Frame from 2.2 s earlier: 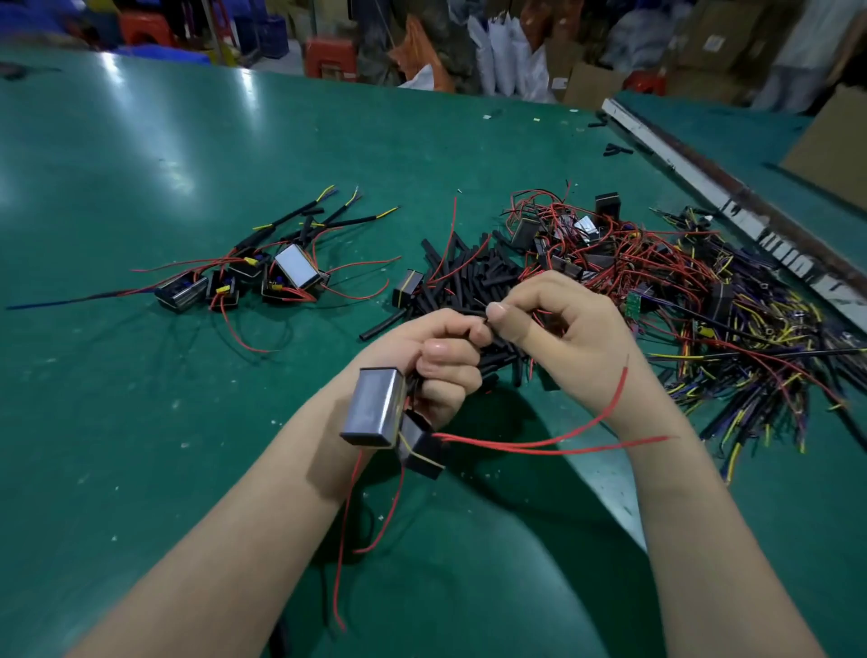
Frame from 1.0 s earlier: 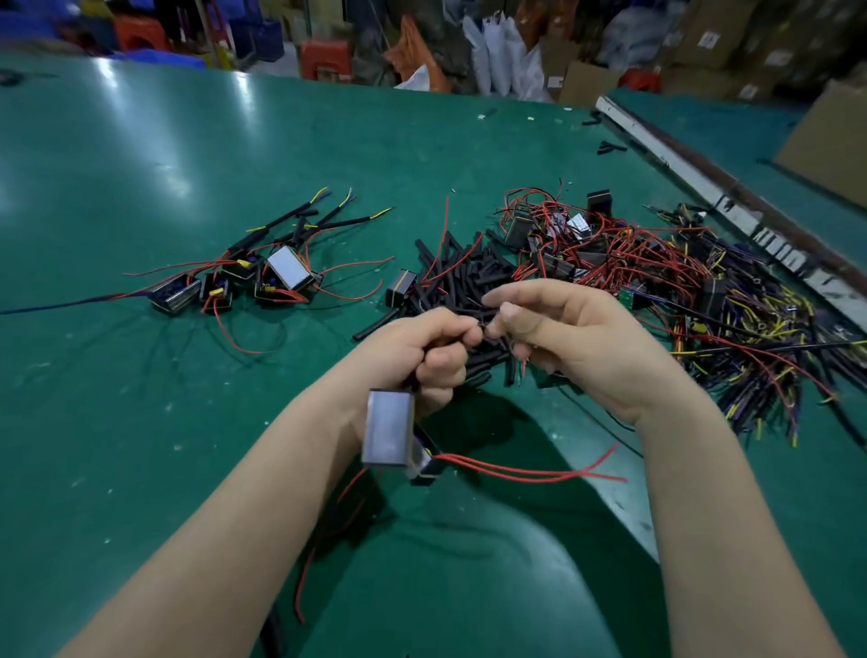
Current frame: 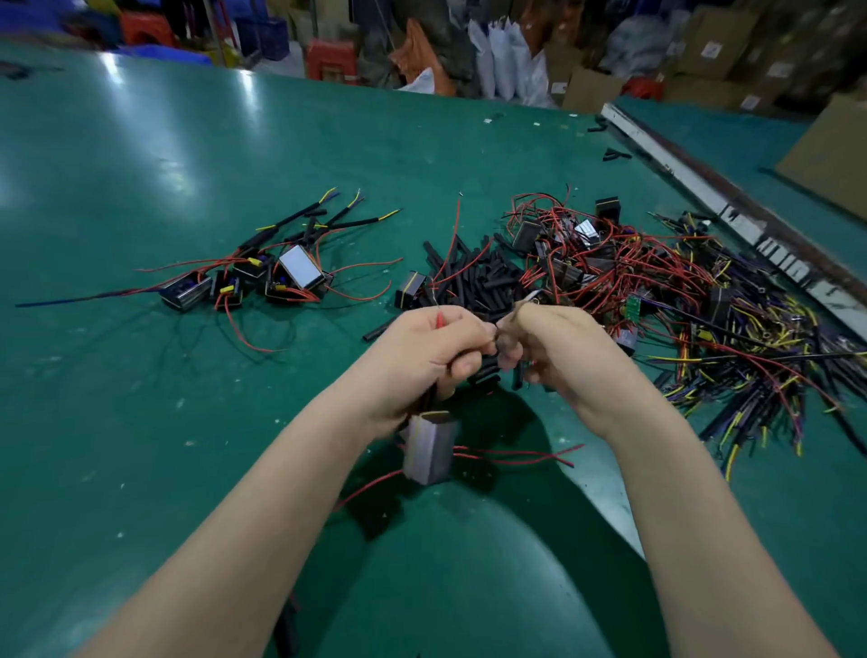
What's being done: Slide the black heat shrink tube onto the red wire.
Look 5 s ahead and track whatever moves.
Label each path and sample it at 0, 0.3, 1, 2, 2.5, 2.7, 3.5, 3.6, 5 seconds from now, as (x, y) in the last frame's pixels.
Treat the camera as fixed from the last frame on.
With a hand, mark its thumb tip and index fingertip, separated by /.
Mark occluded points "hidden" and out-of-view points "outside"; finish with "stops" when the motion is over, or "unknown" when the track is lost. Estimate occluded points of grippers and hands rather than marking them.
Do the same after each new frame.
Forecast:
bundle of black and silver modules with red wires: (428, 445) (410, 424) (404, 420) (404, 420) (427, 426) (430, 442) (418, 454) (420, 454) (422, 434)
thin black heat shrink tube: hidden hidden hidden hidden hidden hidden (507, 366) (508, 366) (516, 289)
left hand: (485, 325)/(484, 348) (477, 315)/(469, 325) (473, 320)/(467, 326) (479, 308)/(472, 318) (481, 314)/(484, 334) (499, 326)/(504, 351) (478, 363)/(490, 360) (478, 372)/(489, 359) (484, 354)/(485, 344)
right hand: (498, 324)/(502, 352) (513, 309)/(507, 294) (503, 306)/(497, 315) (504, 305)/(500, 292) (489, 309)/(488, 337) (511, 327)/(509, 350) (498, 375)/(508, 356) (501, 376)/(504, 354) (504, 295)/(507, 279)

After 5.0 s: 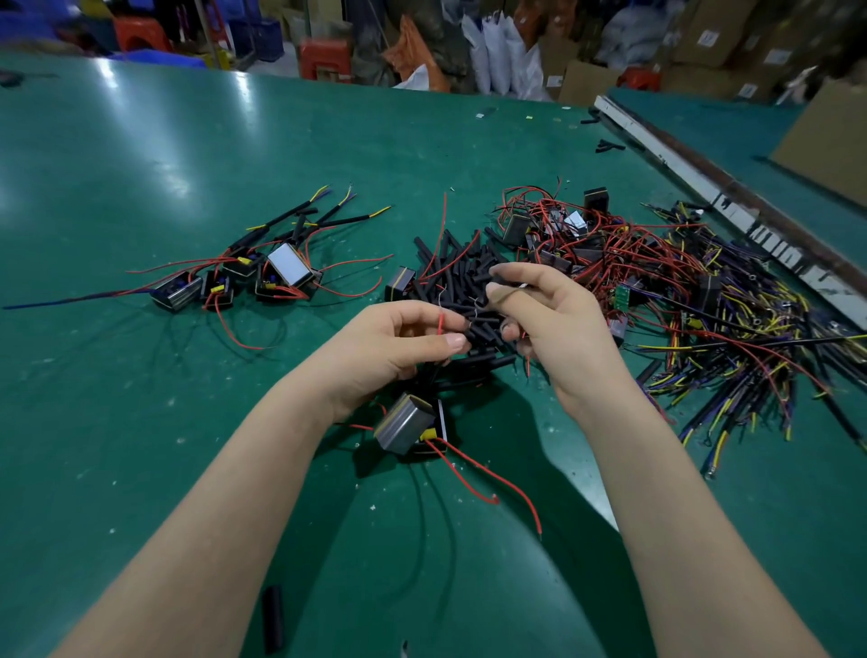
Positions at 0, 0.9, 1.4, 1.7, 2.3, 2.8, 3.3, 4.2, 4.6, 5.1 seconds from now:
bundle of black and silver modules with red wires: (409, 425) (409, 421) (408, 423) (408, 423) (410, 419) (410, 417) (409, 411) (421, 397) stops
thin black heat shrink tube: (500, 279) (502, 277) (496, 282) (484, 301) (501, 274) (505, 272) (495, 274) (510, 265) (525, 255) (510, 256)
left hand: (468, 344)/(470, 335) (465, 342)/(457, 329) (469, 349)/(461, 334) (471, 352)/(463, 335) (465, 338)/(455, 326) (464, 337)/(453, 324) (456, 326)/(443, 316) (458, 311)/(440, 302) (459, 312)/(441, 301) (468, 322)/(451, 313)
right hand: (489, 286)/(491, 270) (493, 282)/(496, 267) (490, 291)/(486, 274) (486, 302)/(475, 289) (497, 282)/(498, 265) (500, 280)/(498, 265) (492, 280)/(492, 261) (499, 269)/(510, 258) (519, 261)/(530, 249) (510, 257)/(513, 235)

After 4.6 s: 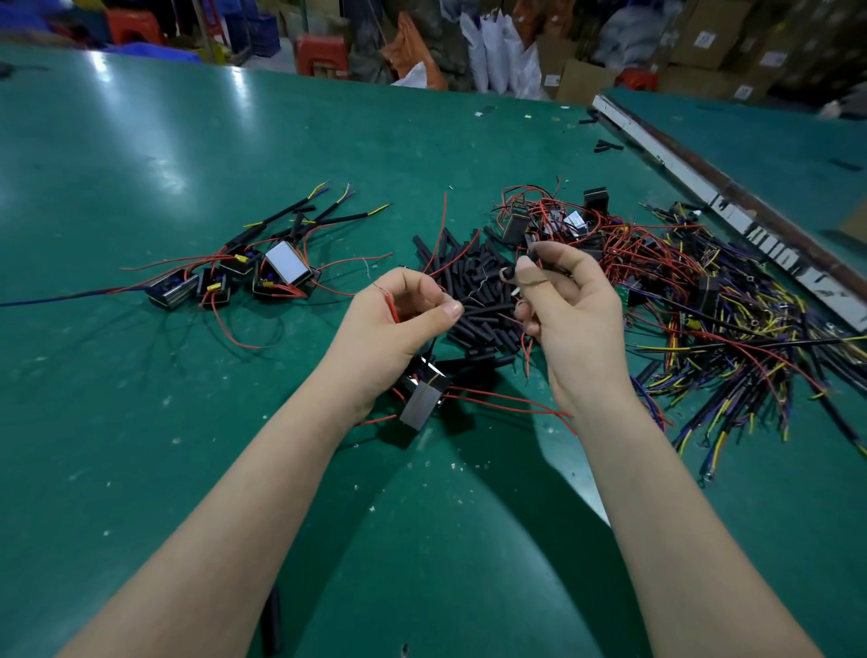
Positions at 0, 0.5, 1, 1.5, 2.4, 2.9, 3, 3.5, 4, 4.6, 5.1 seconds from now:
bundle of black and silver modules with red wires: (421, 396) (422, 403) (420, 400) (420, 395) (440, 383) (438, 387) (438, 384) (406, 326) (419, 338) (425, 347) (428, 347)
thin black heat shrink tube: (527, 254) (512, 255) (505, 260) (481, 277) hidden hidden hidden hidden hidden hidden hidden
left hand: (461, 311)/(443, 300) (469, 321)/(453, 312) (466, 317)/(449, 307) (459, 306)/(438, 305) (446, 344)/(433, 319) (460, 318)/(460, 314) (455, 308)/(456, 311) (371, 256)/(366, 249) (393, 270)/(390, 263) (399, 276)/(396, 271) (403, 276)/(400, 272)
right hand: (521, 260)/(532, 248) (512, 256)/(516, 234) (503, 268)/(499, 250) (483, 275)/(494, 261) (442, 326)/(466, 270) (459, 332)/(462, 299) (467, 306)/(475, 275) (311, 541)/(287, 516) (316, 538)/(293, 502) (287, 590)/(255, 559) (261, 610)/(264, 585)

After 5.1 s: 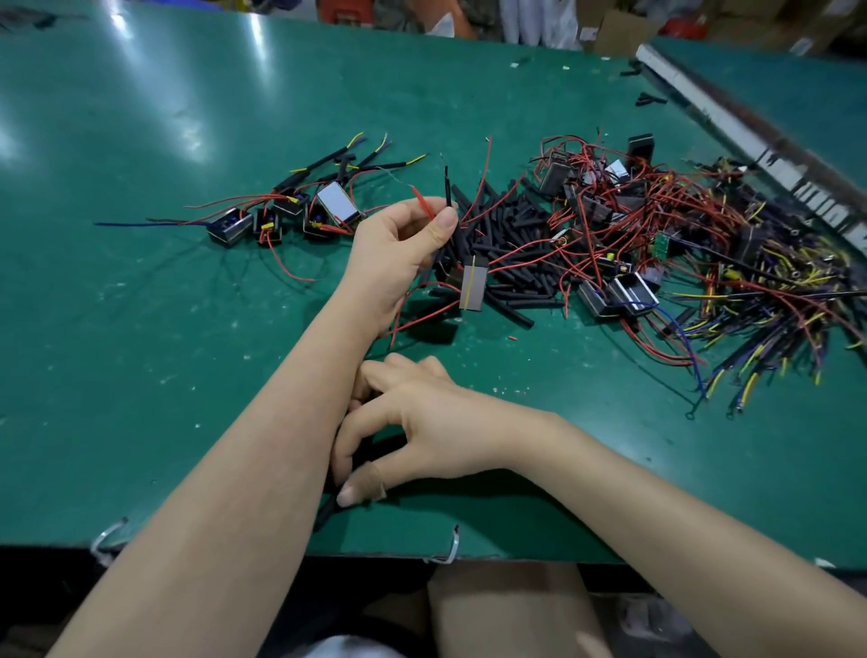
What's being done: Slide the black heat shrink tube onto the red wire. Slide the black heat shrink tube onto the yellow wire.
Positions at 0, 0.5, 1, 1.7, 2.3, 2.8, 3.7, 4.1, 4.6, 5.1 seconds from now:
bundle of black and silver modules with red wires: (470, 285) (445, 236) (499, 357) (492, 338) (492, 336) (491, 342) (520, 347) (520, 347) (517, 345) (519, 336)
wide black heat shrink tube: (329, 505) (525, 315) (560, 242) (520, 278) (519, 285) hidden hidden hidden hidden hidden
black cable with yellow and purple wires: hidden hidden hidden hidden hidden hidden hidden (771, 344) (780, 270) (672, 180)
left hand: (449, 215)/(447, 210) (405, 170)/(417, 170) (529, 288)/(533, 291) (523, 258)/(517, 287) (513, 257)/(512, 264) (510, 255)/(512, 262) (534, 265)/(536, 272) (538, 267)/(542, 269) (532, 252)/(539, 265) (542, 256)/(548, 257)
right hand: (331, 492)/(331, 475) (518, 311)/(533, 306) (570, 230)/(563, 230) (532, 254)/(526, 260) (532, 255)/(528, 262) (615, 232)/(621, 216) (744, 361)/(771, 349) (743, 361)/(791, 349) (718, 282)/(720, 244) (681, 156)/(652, 172)

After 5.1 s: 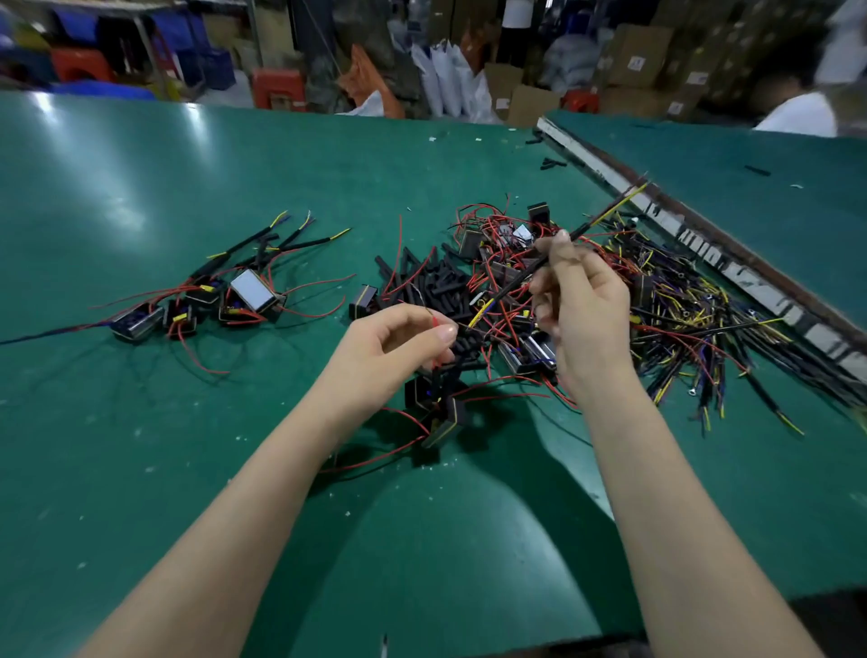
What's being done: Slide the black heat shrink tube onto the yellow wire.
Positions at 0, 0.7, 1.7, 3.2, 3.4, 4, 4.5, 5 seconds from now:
bundle of black and silver modules with red wires: (436, 411) (439, 420) (434, 427) (427, 420) (426, 421) (423, 420) (400, 440) (408, 454)
black cable with yellow and purple wires: (553, 254) (520, 269) (503, 274) (546, 272) (567, 268) (510, 273) (518, 359) (473, 297)
left hand: (448, 332)/(454, 332) (453, 340)/(452, 355) (449, 335)/(444, 346) (440, 300)/(448, 312) (474, 344)/(469, 344) (445, 324)/(449, 315) (436, 348)/(439, 357) (470, 367)/(472, 376)
right hand: (557, 233)/(535, 248) (513, 261)/(501, 269) (474, 315)/(479, 317) (469, 318)/(467, 331) (481, 295)/(472, 305) (453, 319)/(451, 334) (461, 331)/(456, 328) (469, 355)/(467, 341)

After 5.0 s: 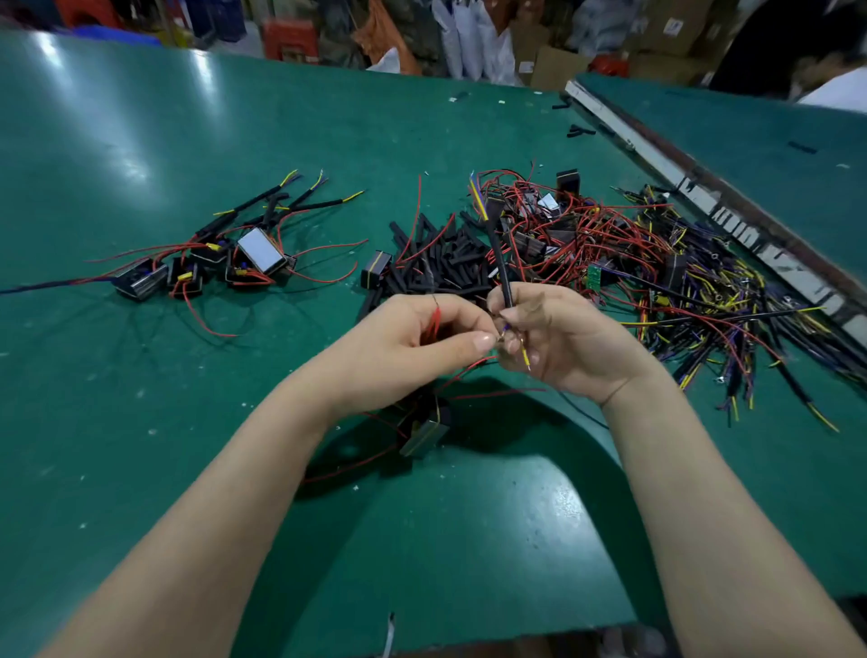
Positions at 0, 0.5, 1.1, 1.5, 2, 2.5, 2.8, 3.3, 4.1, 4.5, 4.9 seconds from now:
bundle of black and silver modules with red wires: (423, 429) (450, 397) (445, 406) (428, 398) (423, 400) (418, 405) (417, 407) (436, 404) (436, 408) (425, 406) (425, 390)
black cable with yellow and purple wires: (500, 265) (568, 247) (539, 233) (569, 284) (562, 312) (547, 257) (548, 255) (551, 256) (582, 250) (584, 246) (579, 259)
left hand: (492, 340)/(495, 350) (453, 280)/(464, 287) (460, 297)/(462, 311) (442, 280)/(447, 293) (442, 278)/(448, 292) (443, 298)/(445, 314) (447, 298)/(450, 313) (457, 288)/(461, 301) (474, 294)/(475, 314) (474, 303)/(473, 308) (462, 276)/(466, 288)
right hand: (490, 328)/(490, 312) (487, 281)/(484, 277) (479, 306)/(483, 279) (474, 296)/(479, 282) (472, 298)/(478, 295) (462, 311)/(463, 316) (469, 299)/(462, 298) (490, 268)/(496, 303) (490, 268)/(498, 278) (495, 278)/(498, 283) (502, 258)/(502, 279)

